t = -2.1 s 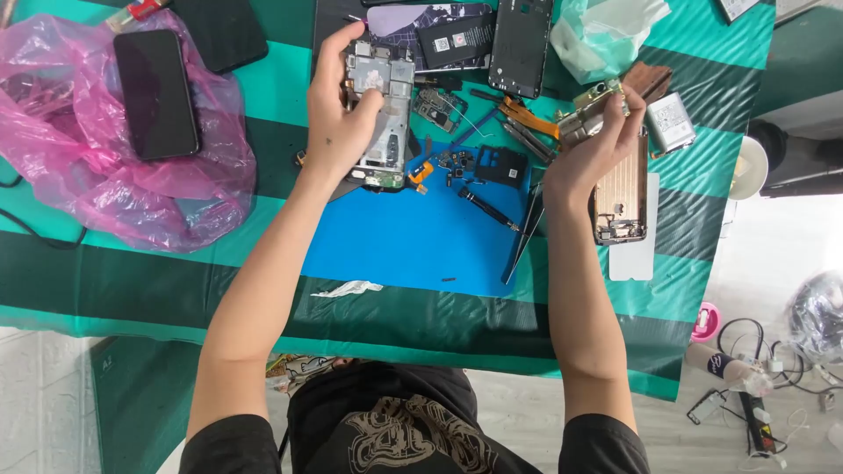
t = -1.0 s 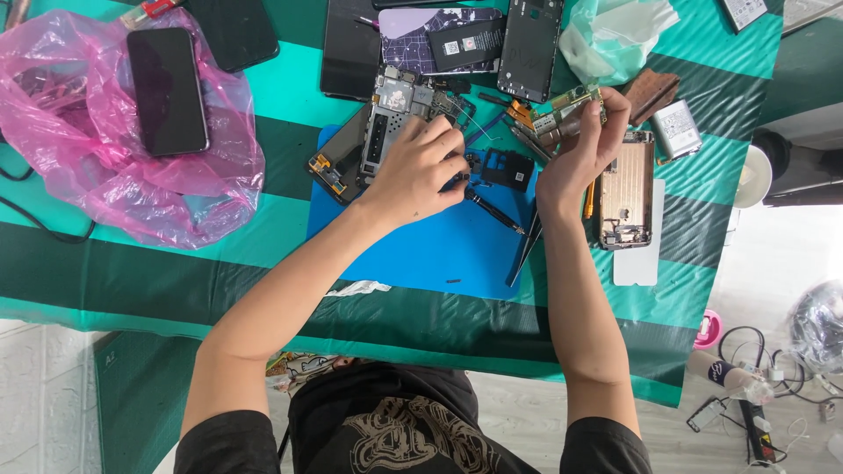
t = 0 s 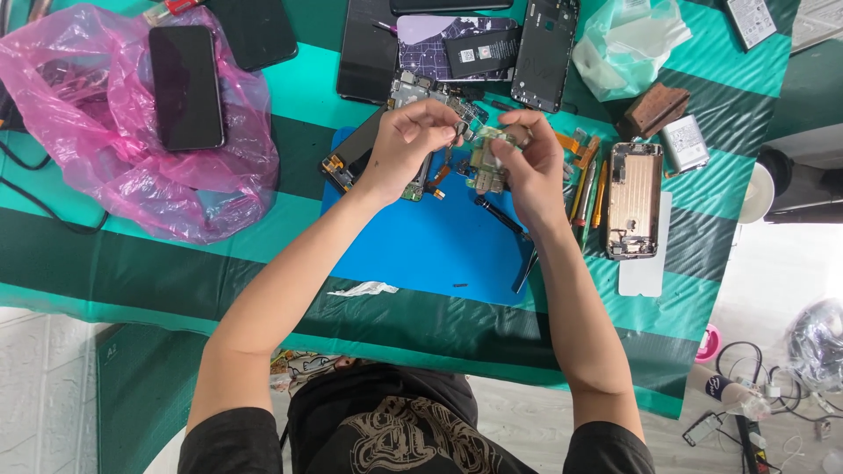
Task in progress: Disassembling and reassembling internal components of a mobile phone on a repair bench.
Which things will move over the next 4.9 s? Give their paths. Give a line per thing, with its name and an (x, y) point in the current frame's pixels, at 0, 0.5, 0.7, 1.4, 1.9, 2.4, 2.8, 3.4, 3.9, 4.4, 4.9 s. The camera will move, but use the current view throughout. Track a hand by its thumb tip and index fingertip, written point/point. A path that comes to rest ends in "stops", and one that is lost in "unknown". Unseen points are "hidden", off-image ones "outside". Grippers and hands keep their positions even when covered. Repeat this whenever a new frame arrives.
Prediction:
green circuit board: (493, 158) (472, 175) (478, 173) (497, 146) (485, 149) (487, 144) (484, 142) (486, 140) (491, 141) stops
tiny black phone component: (461, 129) (471, 146) (475, 151) (471, 144) (468, 139) hidden hidden hidden hidden hidden hidden
left hand: (459, 131)/(462, 126) (473, 149)/(478, 145) (475, 153)/(476, 150) (460, 145)/(469, 148) (463, 137)/(465, 135) (467, 134)/(460, 130) (463, 132)/(461, 127) (466, 128)/(464, 126) (473, 134)/(480, 122) (473, 137)/(482, 131) (468, 134)/(473, 136)
right hand: (495, 142)/(500, 120) (476, 154)/(461, 157) (482, 157)/(471, 162) (474, 149)/(478, 151) (495, 142)/(480, 128) (469, 154)/(494, 128) (468, 152)/(493, 126) (474, 150)/(498, 122) (486, 148)/(495, 131) (485, 148)/(491, 136) (479, 150)/(487, 137)

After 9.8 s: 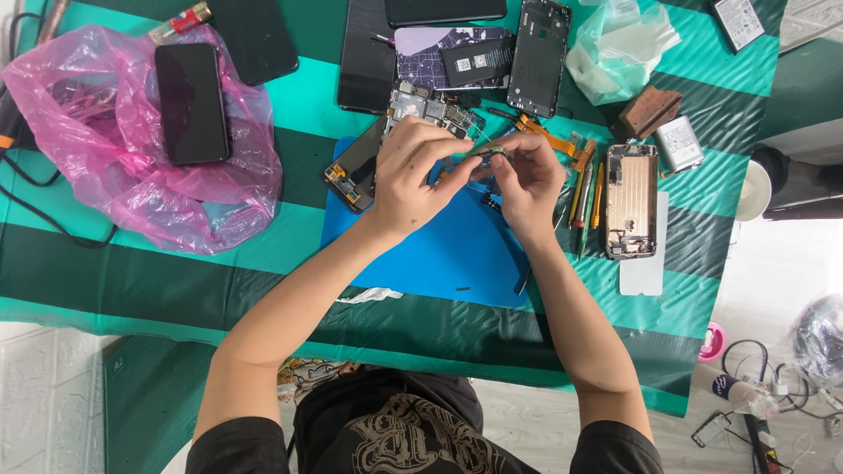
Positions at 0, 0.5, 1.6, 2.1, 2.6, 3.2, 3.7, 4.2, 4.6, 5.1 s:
left hand: (476, 152)/(474, 142) (474, 155)/(465, 163) (476, 151)/(465, 154) stops

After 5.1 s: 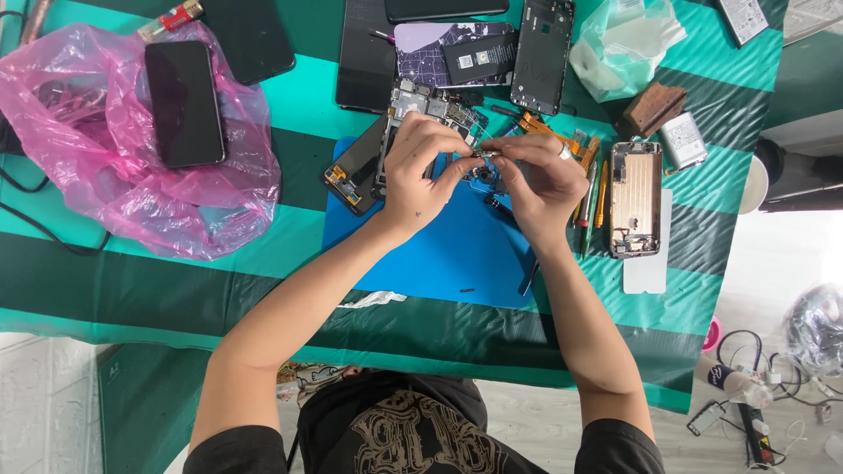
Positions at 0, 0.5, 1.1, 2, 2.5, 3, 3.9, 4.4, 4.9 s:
green circuit board: (487, 154) (490, 152) (495, 146) (507, 145) (523, 136) (531, 124) (526, 130) stops
left hand: (482, 154)/(470, 155) (484, 152)/(472, 153) (479, 144)/(474, 133) (467, 145)/(475, 143) (477, 149)/(488, 144) (476, 180)/(469, 162) (484, 180)/(482, 165) (483, 177)/(479, 172) (472, 174)/(486, 165)
right hand: (493, 156)/(500, 149) (494, 152)/(496, 142) (515, 136)/(512, 122) (529, 140)/(525, 133) (535, 135)/(544, 129) (553, 116)/(566, 109) (546, 119)/(557, 111) stops

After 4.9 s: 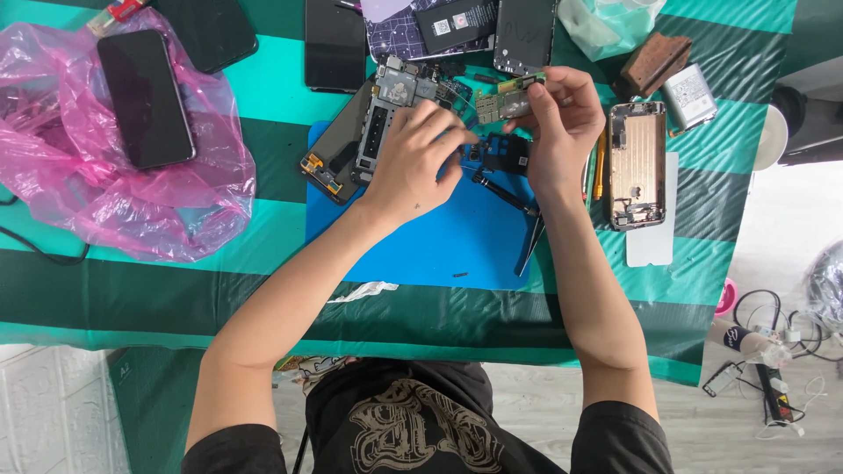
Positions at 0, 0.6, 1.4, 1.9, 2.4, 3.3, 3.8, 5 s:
green circuit board: (508, 100) (524, 98) (538, 94) (465, 116) (437, 95) stops
black tweezers: (531, 241) (531, 241) (531, 241) (531, 241) (531, 241) (580, 159) (574, 131) (509, 167)
left hand: (458, 152)/(471, 141) (445, 155)/(450, 146) (444, 136)/(455, 138) (465, 140)/(457, 120) (440, 117)/(425, 101) stops
right hand: (536, 86)/(542, 75) (552, 82)/(559, 72) (570, 79)/(577, 70) (512, 106)/(514, 99) (543, 194)/(573, 198) (601, 132)/(638, 47) (552, 142)/(556, 124) (508, 169)/(504, 157)

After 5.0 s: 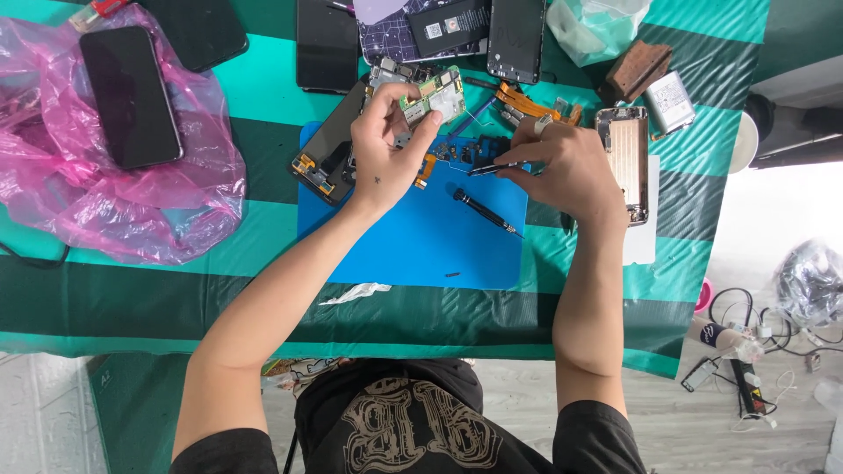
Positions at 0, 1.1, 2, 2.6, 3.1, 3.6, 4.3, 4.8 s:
green circuit board: (433, 99) (445, 123) (440, 119) (433, 114) (398, 83) (405, 89) (432, 94) (453, 108)
black tweezers: (502, 167) (489, 137) (461, 144) (457, 140) (443, 159) (442, 162) (462, 139) (464, 141)
left hand: (432, 117)/(421, 103) (442, 124)/(450, 92) (439, 127)/(438, 99) (423, 116)/(433, 91) (383, 93)/(390, 64) (389, 97)/(397, 68) (428, 117)/(445, 100) (449, 129)/(460, 120)
right hand: (500, 170)/(496, 159) (494, 141)/(490, 148) (464, 141)/(462, 156) (466, 146)/(463, 154) (438, 162)/(445, 148) (437, 161)/(448, 157) (472, 140)/(473, 151) (478, 142)/(473, 150)

